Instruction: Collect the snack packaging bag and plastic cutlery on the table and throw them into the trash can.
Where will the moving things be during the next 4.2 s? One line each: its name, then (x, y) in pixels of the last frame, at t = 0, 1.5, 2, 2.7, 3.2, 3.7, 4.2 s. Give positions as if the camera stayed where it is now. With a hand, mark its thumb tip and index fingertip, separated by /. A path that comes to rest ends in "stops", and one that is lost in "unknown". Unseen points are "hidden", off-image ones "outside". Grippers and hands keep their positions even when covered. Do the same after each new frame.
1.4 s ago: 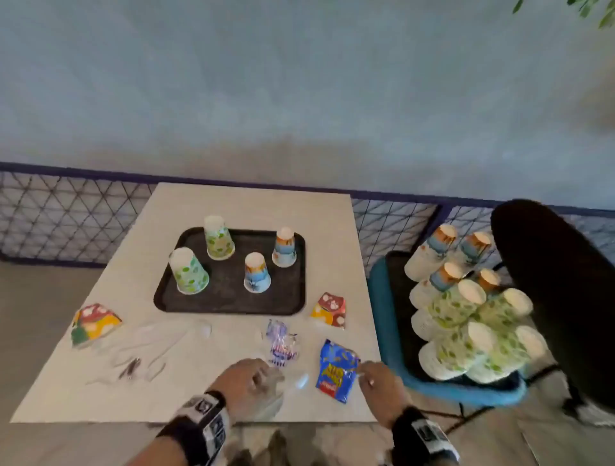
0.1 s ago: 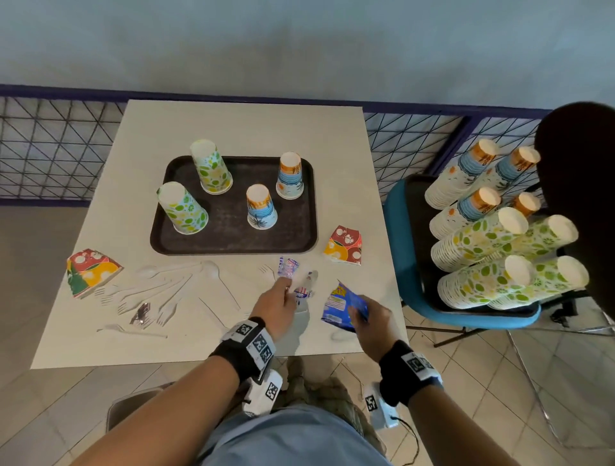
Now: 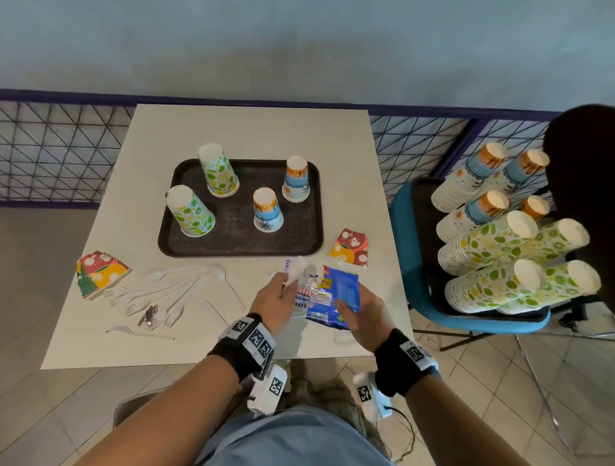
blue snack bag: (334, 296) (272, 256) (302, 234) (317, 248) (322, 247) (315, 255) (326, 258)
clear purple-printed wrapper: (303, 286) (295, 243) (305, 240) (317, 239) (316, 238) (310, 245) (307, 231)
flattened red and yellow paper cup: (350, 248) (350, 248) (350, 248) (350, 248) (350, 248) (351, 258) (333, 226)
left hand: (293, 281)/(292, 284) (265, 255)/(269, 259) (298, 233)/(309, 239) (313, 250)/(319, 242) (318, 254)/(323, 243) (307, 254)/(308, 249) (315, 244)/(320, 239)
right hand: (337, 299)/(339, 291) (303, 253)/(303, 250) (301, 250)/(302, 243) (324, 248)/(325, 239) (335, 227)/(334, 235) (358, 257)/(359, 232) (350, 211)/(349, 216)

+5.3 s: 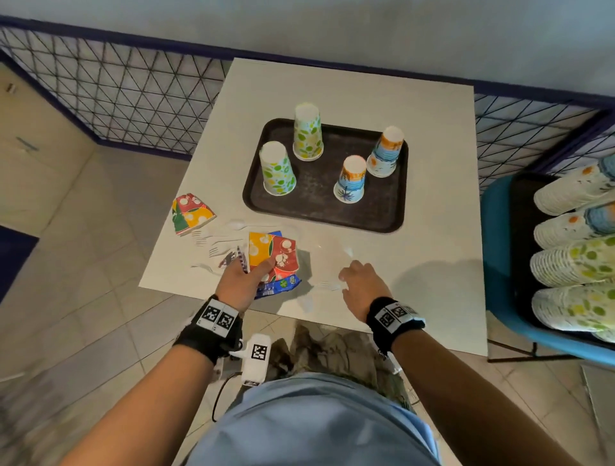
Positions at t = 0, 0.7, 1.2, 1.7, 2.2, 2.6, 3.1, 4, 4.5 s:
blue snack bag: (278, 281) (267, 296) (281, 297) (284, 295) (284, 297) (284, 297) (292, 288) (285, 277) (268, 272)
clear purple-printed wrapper: (241, 259) (229, 267) (247, 268) (250, 269) (248, 270) (250, 268) (256, 261) (259, 250) hidden
flattened red and yellow paper cup: (273, 254) (264, 267) (278, 267) (281, 266) (280, 267) (281, 265) (287, 259) (291, 235) (276, 226)
bunch of white plastic cutlery: (334, 274) (351, 266) (349, 243) (329, 256) (353, 258) (352, 265) (318, 233) (272, 245) (253, 239)
left hand: (273, 257)/(277, 256) (261, 272)/(264, 270) (276, 272)/(278, 267) (279, 270)/(281, 264) (279, 271)/(280, 265) (281, 270)/(281, 264) (288, 262)/(289, 258) (289, 234)/(297, 245) (268, 234)/(271, 245)
right hand: (347, 286)/(341, 275) (365, 275)/(367, 273) (344, 250)/(355, 245) (341, 257)/(325, 250) (373, 263)/(350, 249) (363, 265)/(361, 255) (329, 246)/(330, 245) (294, 261)/(291, 259) (276, 260)/(268, 256)

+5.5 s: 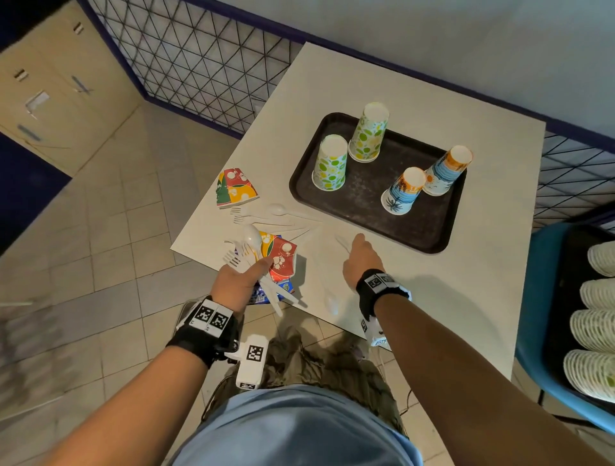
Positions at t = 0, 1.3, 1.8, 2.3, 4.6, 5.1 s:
blue snack bag: (271, 290) (284, 281) (285, 275) (289, 271) hidden hidden
flattened red and yellow paper cup: (279, 255) (293, 251) (303, 233) (300, 233) hidden hidden
bunch of white plastic cutlery: (259, 267) (284, 251) (286, 244) (291, 235) hidden hidden
left hand: (272, 258)/(269, 258) (291, 244)/(291, 240) (298, 233)/(299, 234) (302, 230)/(303, 231) unknown
right hand: (352, 259)/(355, 243) (300, 246)/(304, 245) (312, 249)/(307, 253) (307, 235)/(312, 225) unknown

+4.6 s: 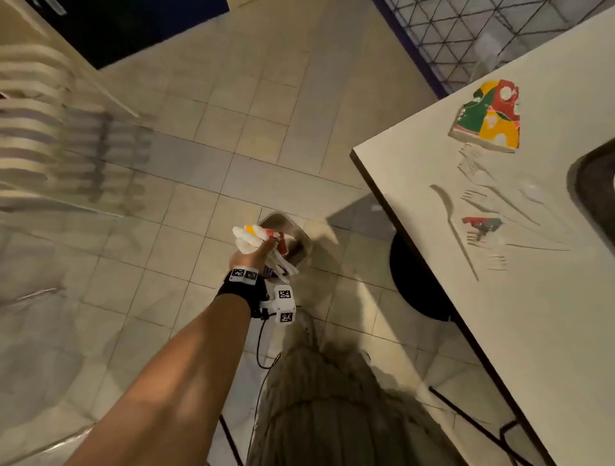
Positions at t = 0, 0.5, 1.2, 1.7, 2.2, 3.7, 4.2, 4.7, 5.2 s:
small red and silver wrapper: (481, 227) (481, 227) (481, 227) (481, 227) (481, 227) (481, 227) (481, 227) (533, 247) (595, 271)
bunch of white plastic cutlery: (488, 207) (488, 207) (488, 207) (488, 207) (488, 207) (529, 189) (490, 182) (498, 250) (502, 176)

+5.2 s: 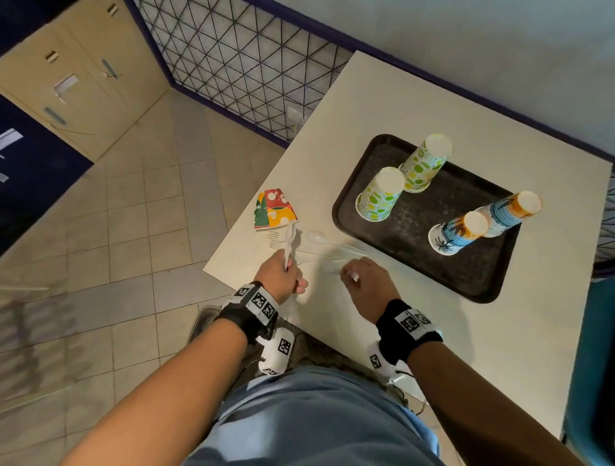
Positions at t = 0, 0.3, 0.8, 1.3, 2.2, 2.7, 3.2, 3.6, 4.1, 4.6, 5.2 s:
small red and silver wrapper: (353, 276) (306, 252) hidden hidden hidden hidden hidden hidden hidden hidden hidden
bunch of white plastic cutlery: (289, 246) (284, 245) (268, 244) (253, 248) (252, 244) (290, 250) (260, 253) (248, 245) (272, 255) (260, 240) (281, 231)
left hand: (294, 265)/(294, 269) (284, 245)/(290, 247) (280, 245)/(277, 261) (277, 256)/(266, 268) (263, 249)/(263, 268) (291, 267)/(281, 272) (263, 265)/(266, 278) (257, 260)/(255, 265) (276, 263)/(272, 269) (276, 250)/(271, 247) (289, 238)/(292, 250)
right hand: (344, 275)/(344, 277) (293, 259)/(310, 261) (309, 264)/(304, 252) (316, 273)/(311, 263) (316, 259)/(311, 252) (317, 254)/(327, 237) (309, 260)/(317, 248) (320, 264)/(324, 256) (302, 276)/(305, 261) (314, 258)/(319, 261) (289, 248)/(298, 266)

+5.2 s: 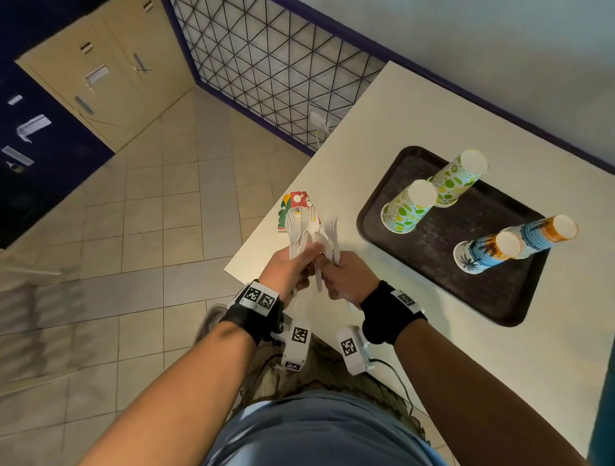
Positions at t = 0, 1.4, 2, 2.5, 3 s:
flattened green, red and yellow paper cup: (296, 207) (296, 207) (298, 210) (318, 253) (311, 232)
bunch of white plastic cutlery: (307, 236) (292, 227) (260, 229) (252, 244) (281, 235)
left hand: (318, 244)/(318, 257) (305, 240)/(305, 256) (277, 229)/(284, 242) (270, 253)/(269, 267) (267, 228)/(326, 241)
right hand: (317, 255)/(325, 274) (320, 251)/(312, 243) (309, 213)/(308, 191) (315, 252)/(322, 235) (322, 232)/(329, 231)

